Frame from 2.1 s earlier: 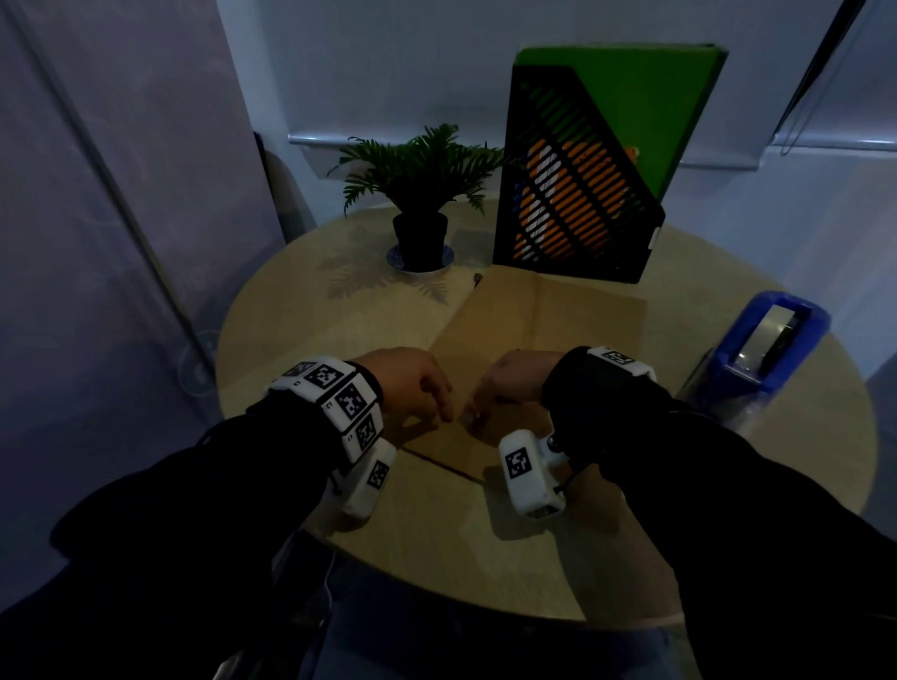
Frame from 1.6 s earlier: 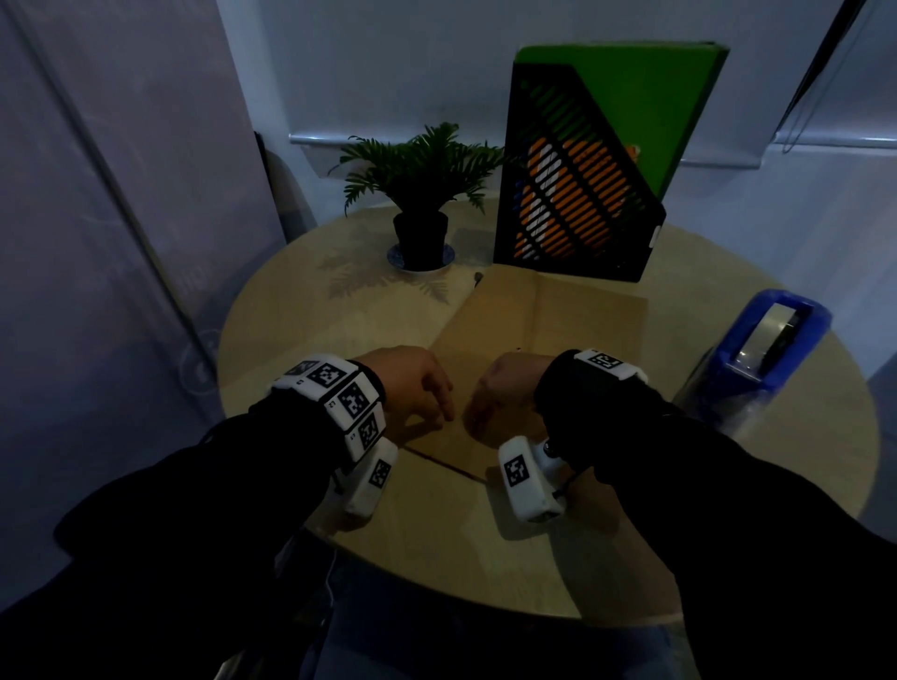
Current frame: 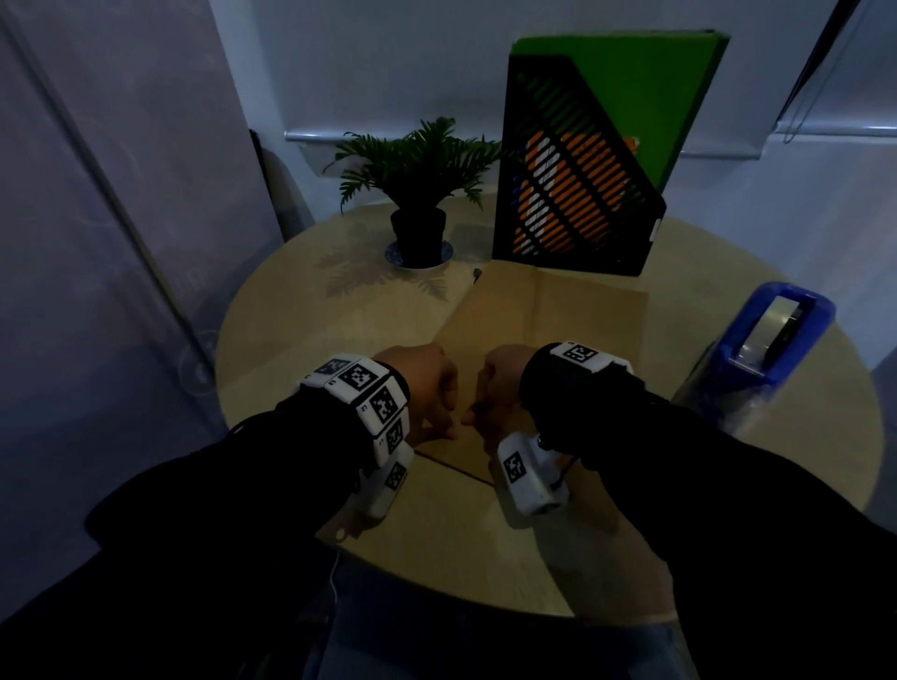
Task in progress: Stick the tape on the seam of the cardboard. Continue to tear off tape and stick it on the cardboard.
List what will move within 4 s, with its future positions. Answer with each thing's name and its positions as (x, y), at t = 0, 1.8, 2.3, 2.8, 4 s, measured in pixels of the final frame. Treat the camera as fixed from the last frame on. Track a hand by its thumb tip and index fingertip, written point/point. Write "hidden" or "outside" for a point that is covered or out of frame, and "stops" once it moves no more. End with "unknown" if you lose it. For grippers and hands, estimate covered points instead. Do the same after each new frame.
left hand: (455, 433)/(449, 405) (450, 441)/(446, 406) (448, 437)/(445, 404) (447, 431)/(446, 403) (745, 332)/(732, 356)

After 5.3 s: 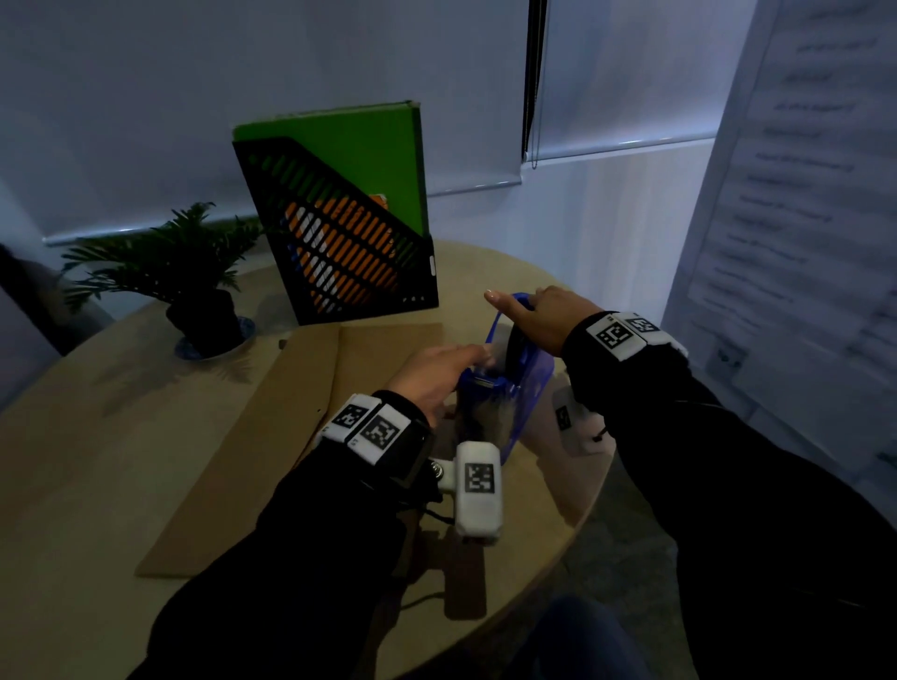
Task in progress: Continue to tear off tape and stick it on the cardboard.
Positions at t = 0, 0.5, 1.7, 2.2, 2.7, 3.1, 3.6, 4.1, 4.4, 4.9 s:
strip of clear tape: hidden (488, 375) (482, 386) (482, 384) (482, 386) (471, 394) (374, 380) (283, 397) (238, 413) (200, 437)
left hand: (493, 349)/(498, 354) (483, 369)/(484, 384) (482, 383)/(477, 408) (483, 387)/(467, 410) (477, 393)/(470, 413) (469, 396)/(459, 414) (351, 370)/(375, 387) (255, 399)/(284, 414) (221, 419)/(243, 428) (187, 466)/(221, 442)
right hand: (488, 297)/(528, 335) (483, 297)/(526, 335) (480, 302)/(523, 340) (480, 304)/(529, 334) (479, 304)/(532, 333) (481, 304)/(531, 334) (404, 325)/(407, 328) (281, 380)/(298, 390) (231, 397)/(242, 407) (189, 425)/(201, 428)

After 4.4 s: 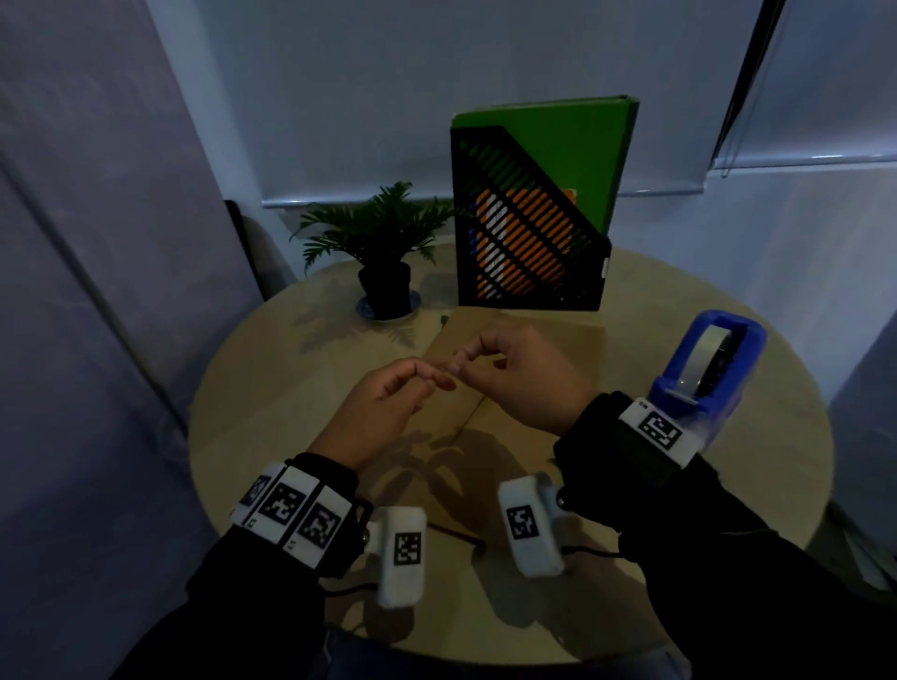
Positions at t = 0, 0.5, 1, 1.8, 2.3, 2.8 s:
strip of clear tape: (450, 373) (412, 387) (449, 392) (448, 442) (444, 446) (444, 449)
left hand: (432, 375)/(453, 387) (391, 409)/(425, 396) (401, 415)/(426, 420) (398, 437)/(427, 441) (409, 441)/(429, 438) (415, 444)/(430, 439)
right hand: (452, 358)/(453, 369) (413, 374)/(421, 379) (446, 376)/(462, 392) (459, 413)/(464, 426) (457, 419)/(463, 425) (453, 424)/(467, 426)

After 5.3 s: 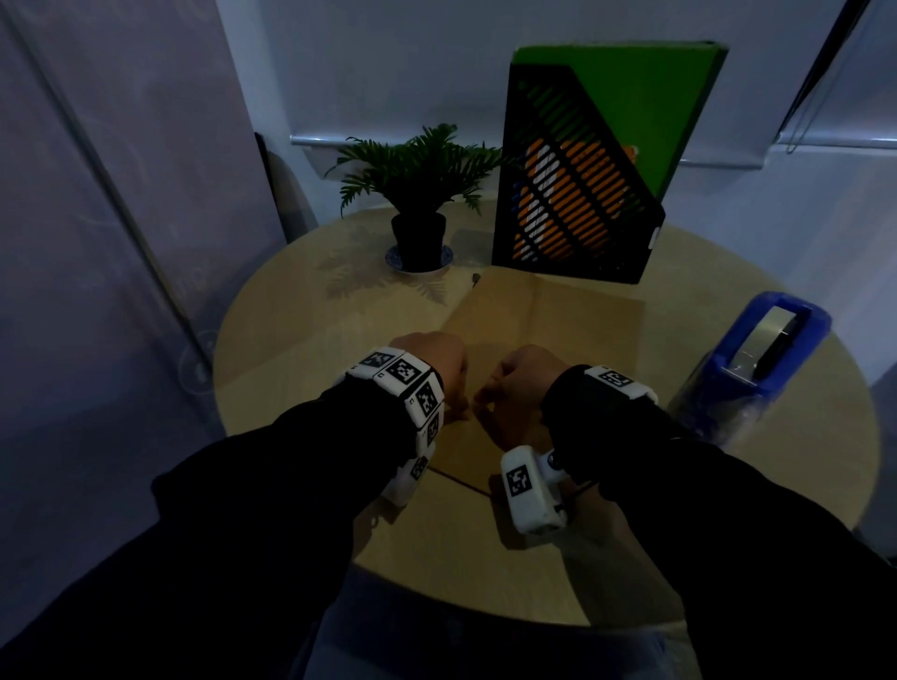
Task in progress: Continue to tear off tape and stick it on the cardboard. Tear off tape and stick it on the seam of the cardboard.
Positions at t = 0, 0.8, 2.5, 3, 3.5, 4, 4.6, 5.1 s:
flat brown cardboard: (531, 369) (531, 369) (531, 369) (531, 369) (534, 407) (540, 397) stops
left hand: (456, 397)/(450, 384) (462, 411)/(450, 398) (444, 411)/(451, 406) (447, 406)/(449, 403) (431, 415)/(436, 417) (476, 323)/(495, 331) (724, 329)/(709, 336) (754, 335)/(751, 374)

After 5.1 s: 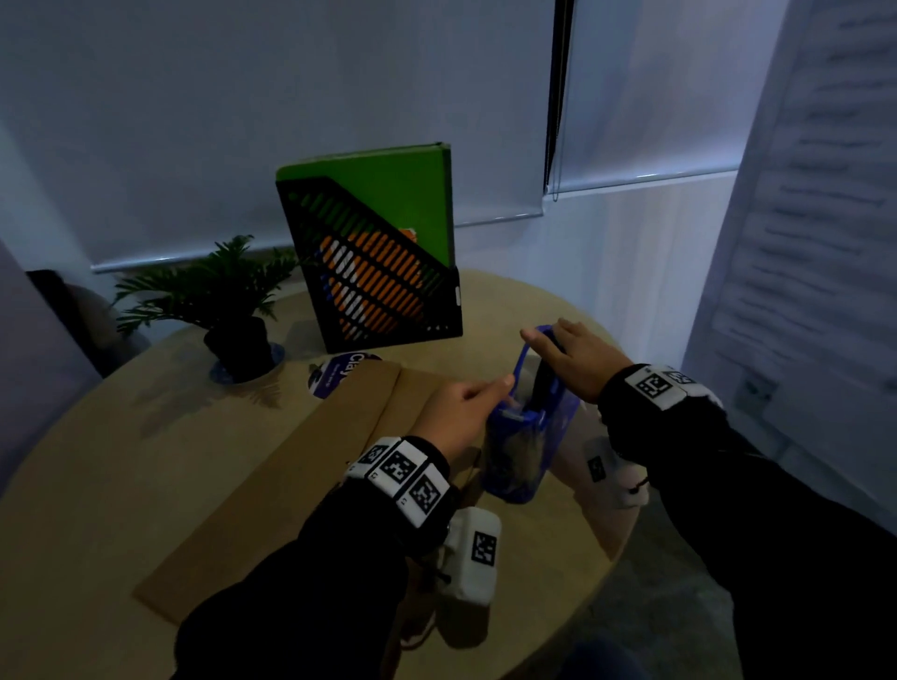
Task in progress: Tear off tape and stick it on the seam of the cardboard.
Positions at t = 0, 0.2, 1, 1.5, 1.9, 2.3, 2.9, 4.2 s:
strip of clear tape: hidden hidden hidden (510, 400) (510, 409) (509, 415) (507, 418) (368, 417)
left hand: (514, 375)/(521, 408) (517, 378)/(523, 404) (522, 372)/(525, 382) (514, 397)/(516, 409) (511, 410)/(513, 425) (512, 414)/(517, 422) (506, 419)/(499, 439) (354, 423)/(366, 422)
right hand: (525, 335)/(547, 357) (518, 322)/(549, 357) (514, 336)/(548, 347) (510, 339)/(548, 354) (510, 339)/(545, 350) (508, 339)/(552, 353) (511, 339)/(555, 352) (391, 385)/(394, 387)

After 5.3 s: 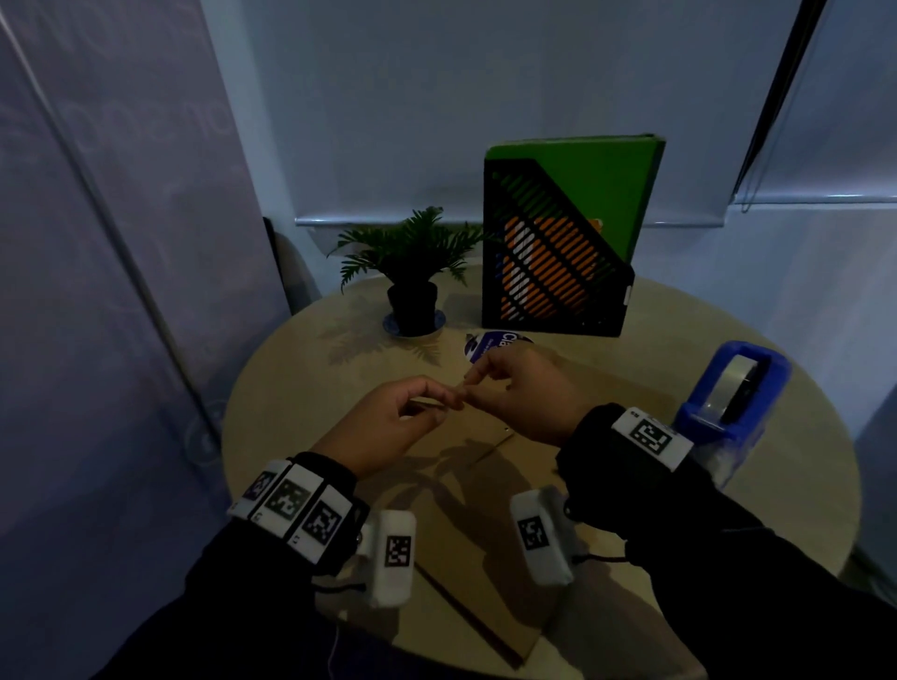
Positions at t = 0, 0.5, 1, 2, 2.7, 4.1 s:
strip of clear tape: (460, 397) (458, 397) (475, 406) (473, 459) stops
left hand: (446, 410)/(463, 405) (440, 411)/(460, 402) (431, 430)/(452, 428) (434, 452)/(453, 459) (435, 451)/(463, 451) (438, 460)/(462, 456)
right hand: (459, 384)/(464, 385) (456, 385)/(459, 392) (485, 384)/(489, 400) (494, 438)/(512, 441) (489, 430)/(488, 445) (483, 445)/(484, 446)

